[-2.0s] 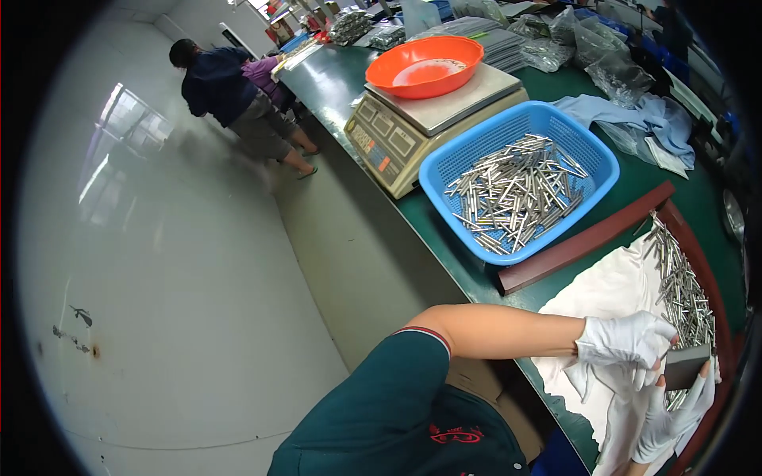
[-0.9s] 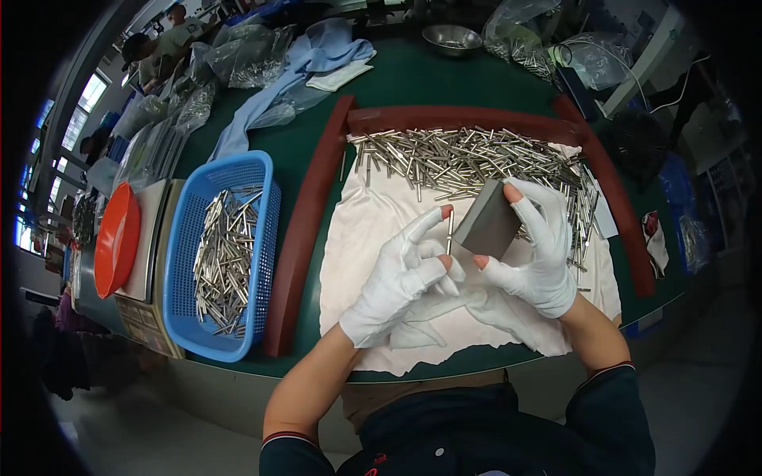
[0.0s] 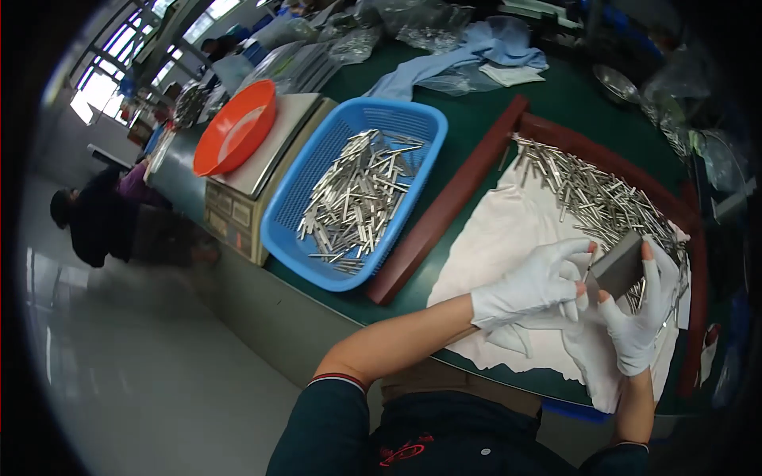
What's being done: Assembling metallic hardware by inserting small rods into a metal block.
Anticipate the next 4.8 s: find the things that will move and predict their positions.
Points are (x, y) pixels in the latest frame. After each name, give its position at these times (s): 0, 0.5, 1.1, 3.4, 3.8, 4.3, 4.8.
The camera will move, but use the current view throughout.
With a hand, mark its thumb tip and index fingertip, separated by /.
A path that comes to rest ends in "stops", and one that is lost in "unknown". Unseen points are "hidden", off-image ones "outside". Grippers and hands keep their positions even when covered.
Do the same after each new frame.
grey rectangular block: (619, 267) (632, 263) (637, 260) (590, 271) (598, 278) (591, 278) (612, 269)
left hand: (586, 292)/(591, 249) (591, 291)/(603, 243) (595, 291)/(606, 243) (582, 314)/(588, 295) (551, 292)/(549, 283) (500, 281)/(500, 263) (578, 288)/(577, 245)
right hand: (608, 297)/(645, 244) (628, 283)/(657, 243) (628, 284)/(660, 242) (576, 312)/(617, 254) (579, 316)/(613, 258) (567, 305)/(620, 252) (594, 294)/(639, 243)

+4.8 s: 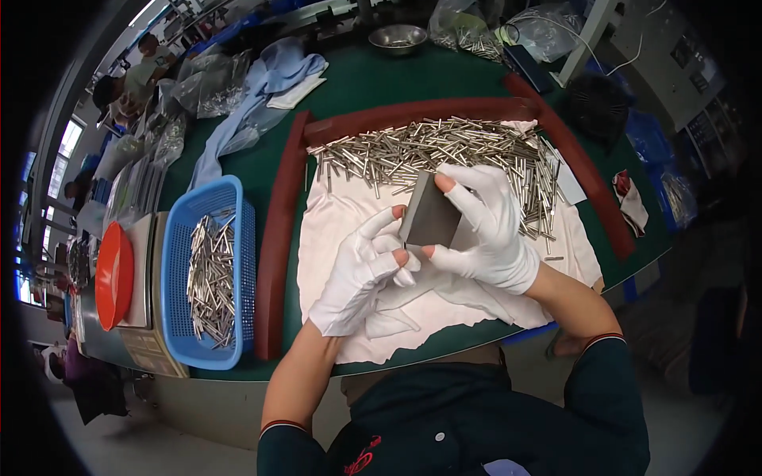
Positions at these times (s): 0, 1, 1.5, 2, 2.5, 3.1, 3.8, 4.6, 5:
grey rectangular block: (430, 213) (439, 209) (435, 212) (440, 206) (427, 215) (430, 229) (420, 230) (442, 203) (464, 184)
small metal rod: (402, 230) (409, 228) (410, 230) (409, 229) (408, 242) hidden hidden (377, 237) (396, 222)
left hand: (403, 252)/(397, 211) (409, 253)/(404, 213) (409, 250)/(409, 214) (411, 257)/(402, 215) (410, 259)/(404, 220) (408, 255)/(386, 220) (385, 259)/(372, 219) (390, 252)/(374, 210) (399, 244)/(379, 205)
right hand: (435, 243)/(435, 174) (442, 246)/(447, 173) (440, 242)/(445, 172) (446, 243)/(445, 171) (437, 252)/(431, 180) (429, 260)/(433, 188) (424, 259)/(432, 190) (426, 239)/(461, 164) (446, 222)/(476, 153)

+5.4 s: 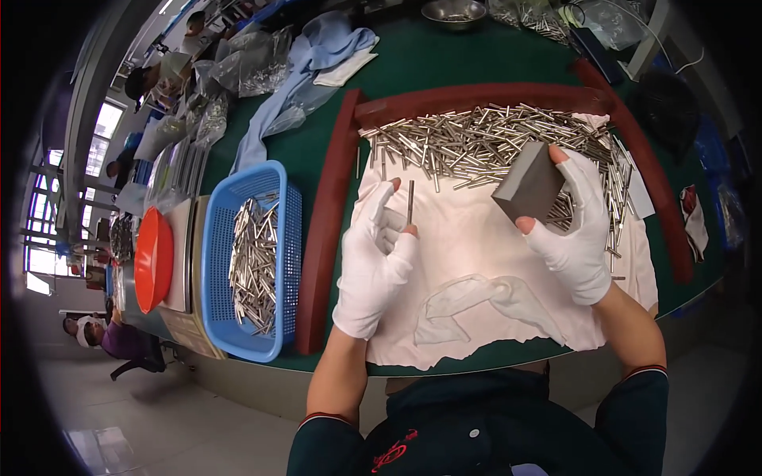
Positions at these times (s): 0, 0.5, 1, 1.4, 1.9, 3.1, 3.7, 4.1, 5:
grey rectangular block: (530, 184) (529, 178) (550, 165) (549, 165) (536, 168) (544, 182) (529, 185) stops
small metal rod: (411, 202) (391, 200) hidden hidden hidden hidden hidden hidden hidden
left hand: (415, 235)/(398, 190) (376, 207)/(372, 200) (392, 196)/(387, 200) (405, 193)/(408, 199) (359, 213)/(378, 194) (328, 207)/(356, 185) (366, 215)/(385, 194) (377, 220)/(384, 190) (382, 224)/(397, 203)
right hand: (517, 223)/(545, 150) (523, 215)/(551, 142) (550, 186)/(567, 134) (550, 187)/(563, 134) (524, 206)/(556, 136) (519, 220)/(566, 142) (501, 217)/(556, 143) (496, 215)/(547, 144) (495, 218)/(541, 144)

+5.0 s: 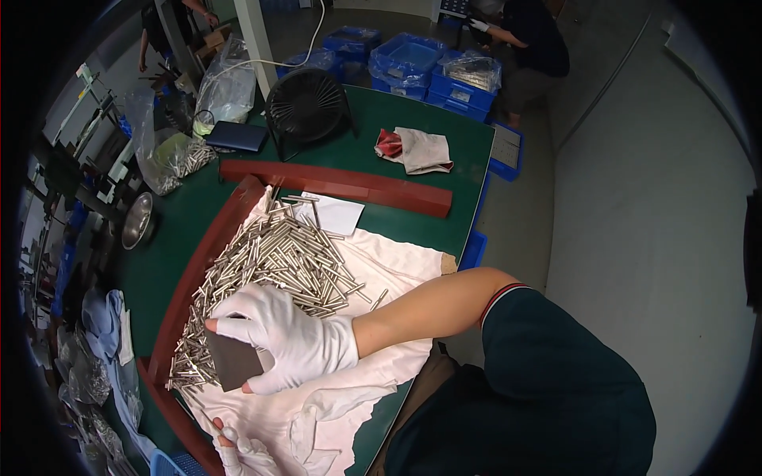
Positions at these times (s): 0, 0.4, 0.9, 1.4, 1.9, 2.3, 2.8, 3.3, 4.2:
grey rectangular block: (233, 358) (233, 330) (237, 320) (229, 319) (225, 300) (232, 301) (239, 299) (242, 308) (247, 379)
small metal rod: hidden hidden hidden hidden hidden hidden hidden (226, 409) (255, 405)
left hand: (221, 443)/(215, 421) (196, 463)/(182, 455) outside outside (217, 387)/(214, 390) (216, 380)/(213, 387) (225, 419)/(223, 413) (232, 430)/(227, 423) (250, 420)/(243, 387)
right hand: (247, 388)/(204, 329) (259, 356)/(213, 301) (259, 342)/(220, 289) (244, 344)/(215, 283) (241, 325)/(212, 266) (249, 324)/(217, 266) (255, 324)/(224, 267) (257, 331)/(228, 274) (282, 392)/(217, 358)

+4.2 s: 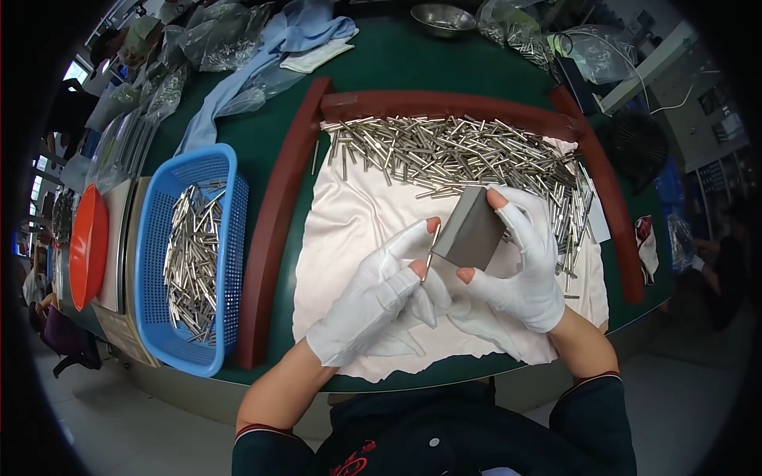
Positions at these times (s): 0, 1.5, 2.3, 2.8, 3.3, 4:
small metal rod: (431, 250) (438, 264) (448, 278) (450, 284) (447, 284) (436, 247)
left hand: (424, 258)/(426, 223) (444, 286)/(440, 239) (447, 289)/(445, 243) (447, 292)/(442, 242) (443, 295)/(442, 245) (437, 276)/(431, 226)
right hand: (465, 271)/(489, 191) (463, 282)/(490, 198) (455, 285)/(496, 198) (457, 285)/(497, 198) (454, 284)/(494, 198) (467, 273)/(515, 199)

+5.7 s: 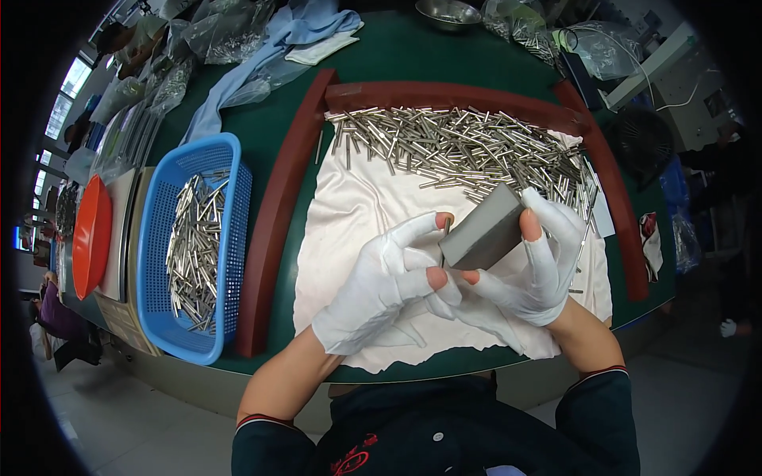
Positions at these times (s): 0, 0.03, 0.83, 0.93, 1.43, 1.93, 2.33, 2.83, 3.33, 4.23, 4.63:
grey rectangular block: (482, 231) (485, 230) (485, 232) (469, 234) (460, 245) (467, 239) (478, 244) (465, 248) (482, 248) (481, 241) (485, 235)
small metal rod: (444, 244) (442, 240) (433, 253) (413, 260) (393, 251) (377, 243) (366, 238) hidden hidden (426, 280) (416, 270)
left hand: (450, 277)/(442, 222) (444, 274)/(437, 218) (437, 280)/(423, 218) (428, 280)/(414, 218) (421, 267)/(423, 217) (407, 265)/(409, 226) (381, 250)/(379, 207) (386, 270)/(380, 230) (430, 297)/(424, 232) stops
right hand: (465, 269)/(520, 207) (468, 267)/(521, 207) (463, 272)/(516, 202) (457, 275)/(497, 207) (447, 277)/(493, 213) (446, 269)/(500, 212) (456, 280)/(505, 211) (447, 280)/(503, 207) (448, 284)/(512, 208) (448, 285)/(502, 200) (451, 280)/(508, 197)

